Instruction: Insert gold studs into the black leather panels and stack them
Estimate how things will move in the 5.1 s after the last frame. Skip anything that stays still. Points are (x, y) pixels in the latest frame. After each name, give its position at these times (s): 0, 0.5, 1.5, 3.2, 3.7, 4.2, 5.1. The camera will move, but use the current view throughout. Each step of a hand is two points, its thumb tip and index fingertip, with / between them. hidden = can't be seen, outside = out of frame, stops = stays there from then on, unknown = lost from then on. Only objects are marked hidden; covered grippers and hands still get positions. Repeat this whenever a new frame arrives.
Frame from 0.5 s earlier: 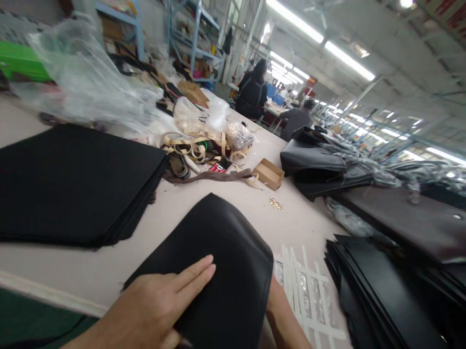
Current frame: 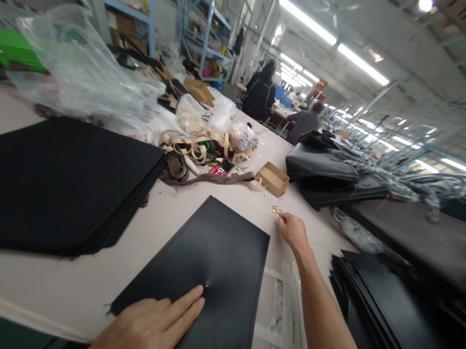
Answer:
black leather panel: (206, 281) (201, 282) (191, 284) (237, 291) outside (397, 325) (397, 325)
handful of gold studs: hidden hidden hidden hidden hidden (176, 343) (160, 329)
gold stud: hidden hidden (189, 298) (238, 299) outside hidden hidden
right hand: (281, 220)/(277, 218) (276, 215)/(277, 214) (211, 287)/(209, 294) (289, 250)/(286, 249) outside (315, 341)/(311, 310) (165, 340)/(137, 337)

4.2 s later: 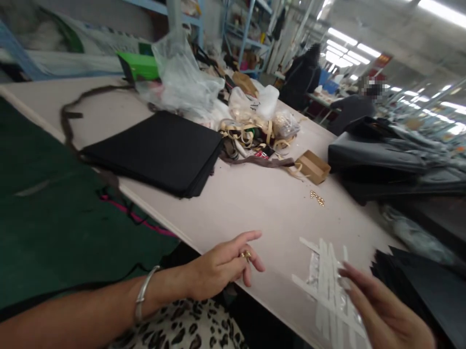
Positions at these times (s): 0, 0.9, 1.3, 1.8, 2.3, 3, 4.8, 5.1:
black leather panel: (162, 150) (162, 150) (162, 150) (162, 150) (162, 150) (188, 199) (254, 229) (250, 231)
handful of gold studs: (245, 255) (233, 248) (209, 240) (176, 230) (124, 219) hidden hidden hidden
left hand: (251, 261)/(263, 234) (232, 250)/(244, 228) (228, 252)/(244, 228) (188, 203)/(201, 202) (129, 188)/(146, 185) (165, 218)/(152, 230) (220, 259)/(257, 235) (219, 267)/(251, 243)
right hand: (354, 293)/(351, 273) (241, 249)/(228, 240) (235, 247)/(222, 238) (213, 204)/(215, 205) (179, 155)/(178, 156) (205, 200)/(205, 196) unknown

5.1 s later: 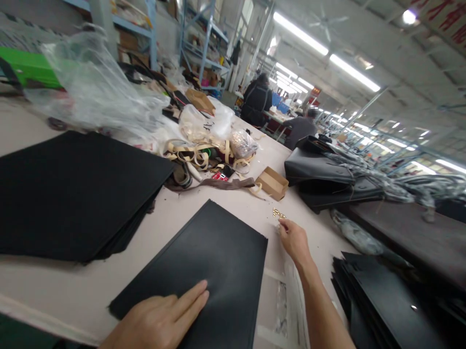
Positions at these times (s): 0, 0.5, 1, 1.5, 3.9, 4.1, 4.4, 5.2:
black leather panel: (204, 281) (208, 283) (204, 287) (203, 284) outside outside outside hidden
handful of gold studs: hidden hidden hidden hidden hidden (193, 328) (174, 342) (90, 333)
left hand: outside/(206, 299) outside/(205, 300) outside/(203, 305) outside/(201, 311) unknown
right hand: (282, 227)/(276, 222) (275, 218)/(277, 216) (238, 248)/(240, 250) (209, 290)/(205, 298) outside outside (262, 340)/(256, 317) (105, 315)/(92, 330)

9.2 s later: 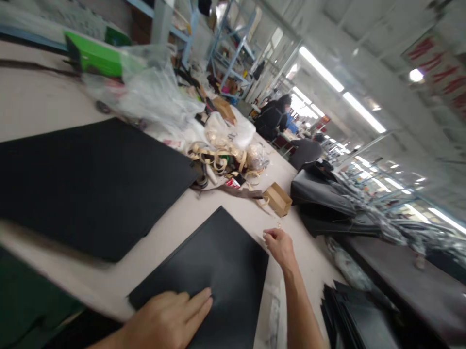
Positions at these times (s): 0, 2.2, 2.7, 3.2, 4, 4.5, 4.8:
black leather panel: (211, 286) (241, 319) outside (314, 313) stops
handful of gold studs: hidden hidden hidden (196, 334) (174, 292) (175, 294) (182, 289)
gold stud: (264, 238) (225, 314) outside hidden hidden hidden hidden
right hand: (264, 234)/(262, 236) (283, 274)/(288, 279) outside outside/(290, 327) (174, 333)/(186, 303) (176, 317)/(181, 296) (190, 308)/(193, 290)

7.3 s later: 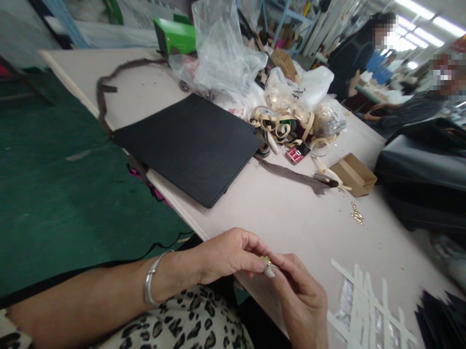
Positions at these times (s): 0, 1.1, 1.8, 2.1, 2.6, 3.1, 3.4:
handful of gold studs: (267, 261) (270, 256) hidden hidden hidden (238, 256) (238, 238)
left hand: (268, 273)/(278, 268) (270, 263)/(275, 266) (264, 269)/(280, 267) (260, 270)/(277, 269) (255, 283)/(277, 270) (256, 248)/(265, 244) (242, 221)/(259, 230)
right hand: (272, 271)/(268, 256) (276, 269)/(270, 254) (278, 273)/(265, 257) (274, 279)/(264, 260) (267, 281)/(258, 276) (270, 270)/(270, 264) (267, 253)/(271, 245)

